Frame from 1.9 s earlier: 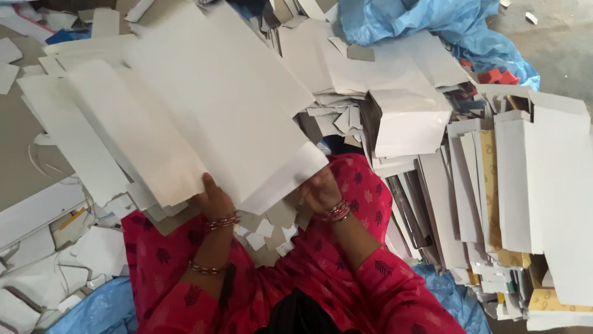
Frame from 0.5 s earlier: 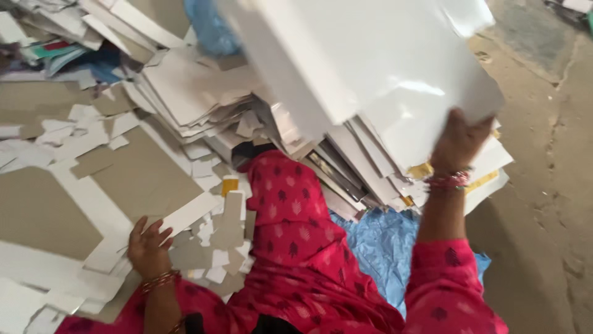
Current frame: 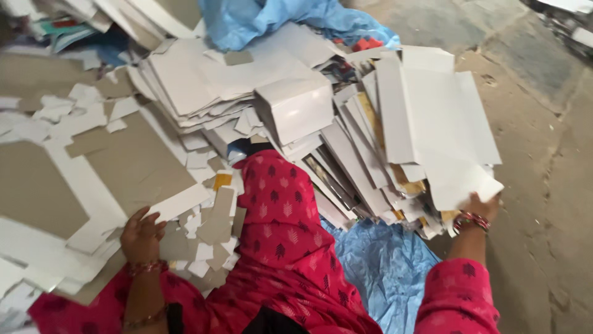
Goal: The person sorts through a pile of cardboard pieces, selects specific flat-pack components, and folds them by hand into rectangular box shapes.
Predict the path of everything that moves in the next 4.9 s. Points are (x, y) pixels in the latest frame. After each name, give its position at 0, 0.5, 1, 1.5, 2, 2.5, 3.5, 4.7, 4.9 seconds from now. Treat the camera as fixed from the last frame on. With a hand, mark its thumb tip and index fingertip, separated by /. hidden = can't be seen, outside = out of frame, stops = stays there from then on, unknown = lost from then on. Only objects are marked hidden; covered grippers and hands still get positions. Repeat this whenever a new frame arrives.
white flat-pack box blank: (443, 125) (429, 120) (399, 116) stops
white and brown flat-pack box blank: (128, 167) (128, 167) (128, 167) (123, 160) (127, 134) (89, 172) (160, 162) (146, 169) (144, 187)
left hand: (151, 215)/(148, 207) (141, 220)/(142, 209) (118, 225)/(106, 219) (150, 198)/(145, 188) (186, 207)/(189, 202) (133, 224)/(129, 214) (151, 213)/(155, 217) (147, 224)/(152, 201) (182, 236)/(177, 211)
right hand: (473, 188)/(492, 177) (450, 175)/(465, 164) (239, 176)/(230, 167) (176, 205)/(162, 196) (182, 176)/(189, 161) (172, 182)/(172, 180) (227, 134)/(205, 138) (202, 184)/(175, 157) (176, 211)/(158, 187)

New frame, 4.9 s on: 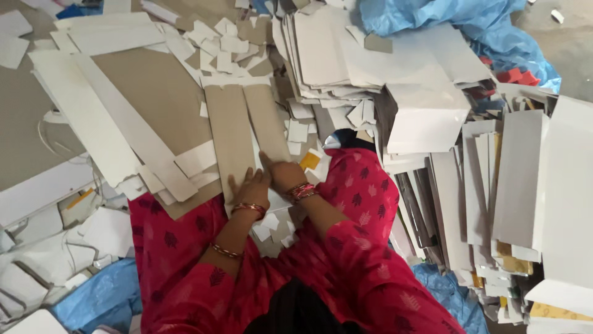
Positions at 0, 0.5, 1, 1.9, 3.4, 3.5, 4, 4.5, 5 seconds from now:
white and brown flat-pack box blank: (248, 139) (252, 136) (249, 137) (334, 138) (226, 120) (213, 110) (253, 97) (291, 78) (247, 134)
left hand: (262, 197)/(266, 173) (243, 167)/(229, 137) (249, 167)/(223, 146) (251, 189)/(252, 153) (221, 168)/(216, 152) (227, 176)/(224, 159) (238, 162)/(238, 156) (241, 160)/(245, 158) (233, 141)/(246, 134)
right hand: (267, 173)/(263, 145) (283, 149)/(278, 143) (281, 165)/(284, 140) (315, 133)/(310, 117) (296, 165)/(300, 141) (290, 160)/(295, 141) (295, 151)/(297, 141) (339, 131)/(343, 123) (373, 131)/(369, 119)

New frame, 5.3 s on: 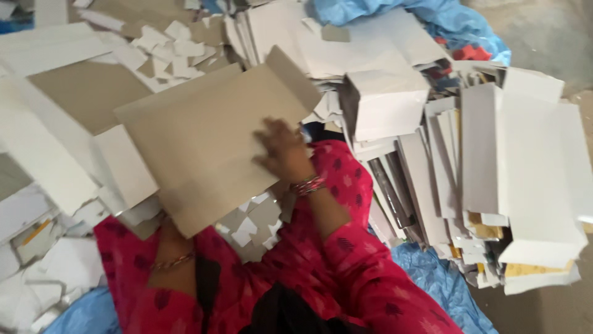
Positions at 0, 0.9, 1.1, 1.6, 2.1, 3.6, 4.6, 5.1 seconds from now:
white and brown flat-pack box blank: (213, 139) (221, 140) (209, 138) (153, 110) (169, 121) (177, 90) (206, 90) (216, 108)
left hand: (206, 146)/(217, 137) (173, 174)/(178, 163) (151, 186)/(150, 172) (180, 193)/(171, 177) (163, 198)/(165, 178) (211, 192)/(197, 167) (201, 178)/(187, 158) (183, 179)/(189, 161)
right hand: (258, 157)/(257, 132) (310, 124)/(315, 104) (310, 118)/(316, 100) (210, 201)/(198, 168) (237, 192)/(216, 180) (262, 155)/(258, 145) (285, 158)/(288, 143) (299, 154)/(301, 134)

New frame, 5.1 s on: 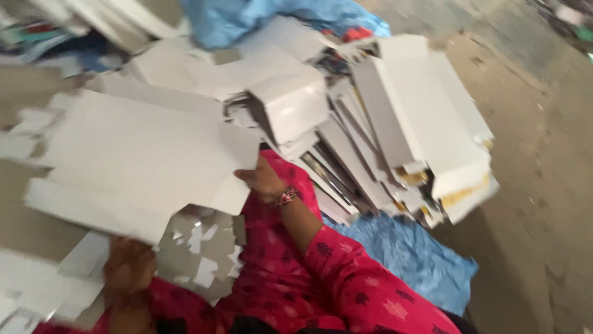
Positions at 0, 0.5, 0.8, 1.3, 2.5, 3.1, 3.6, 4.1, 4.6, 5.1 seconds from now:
white and brown flat-pack box blank: (144, 158) (417, 49) (404, 87) (395, 115) stops
brown box blank with folded white flaps: (28, 250) (28, 250) (28, 250) (28, 250) (28, 250) outside (50, 125) (136, 149) (122, 161) (119, 167)
left hand: (126, 243)/(127, 222) (109, 241)/(112, 221) (119, 236)/(119, 222) (121, 238)/(113, 227) (83, 250)/(76, 241) (99, 238)/(83, 230) (140, 211)/(129, 201) (180, 212)/(161, 208) (125, 218)/(114, 230) (133, 226)/(121, 219)
right hand: (236, 175)/(233, 154) (429, 123)/(438, 116) (444, 149)/(443, 157) (453, 147)/(499, 148) (133, 249)/(96, 234) (99, 238)/(65, 237) (133, 140)/(144, 129) (171, 231)/(147, 222) (189, 175)/(191, 171) (186, 170)/(188, 135)

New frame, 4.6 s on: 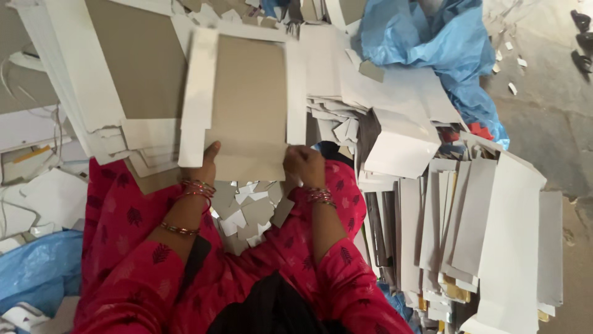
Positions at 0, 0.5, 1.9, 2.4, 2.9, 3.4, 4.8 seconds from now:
brown box blank with folded white flaps: (248, 104) (244, 106) (252, 105) (260, 115) (171, 100) (199, 97) (199, 102)
left hand: (219, 144)/(200, 145) (221, 154)/(214, 142) (236, 165)/(234, 168) (230, 158)/(240, 157) (238, 153)/(236, 155) (240, 156)/(230, 154) (246, 159)/(248, 163)
right hand: (287, 153)/(288, 150) (284, 147)/(309, 124) (304, 145)/(283, 140) (329, 136)/(324, 128) (271, 168)/(269, 163) (247, 190)/(258, 179) (247, 185)/(252, 184)

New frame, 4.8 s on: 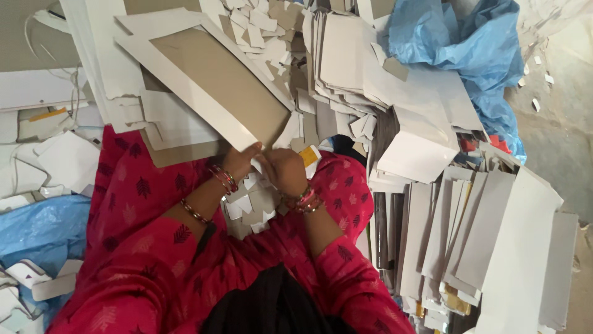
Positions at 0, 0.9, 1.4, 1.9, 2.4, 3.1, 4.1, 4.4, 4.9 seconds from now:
brown box blank with folded white flaps: (215, 82) (317, 80) (332, 94) (216, 92) (212, 67) (284, 101) (266, 91) (258, 86) (271, 86)
left hand: (257, 144)/(259, 148) (239, 144)/(243, 134) (225, 119)/(239, 116) (230, 141)/(238, 146) (219, 140)/(222, 137) (238, 120)/(223, 104) (227, 135)/(218, 97) (220, 129)/(215, 101) (221, 119)/(222, 108)
right hand: (258, 169)/(263, 168) (370, 134)/(364, 125) (368, 141)/(374, 131) (244, 171)/(233, 165) (287, 166)/(280, 133) (242, 182)/(247, 170) (246, 217)/(247, 207) (265, 203)/(260, 194) (268, 159)/(282, 159)

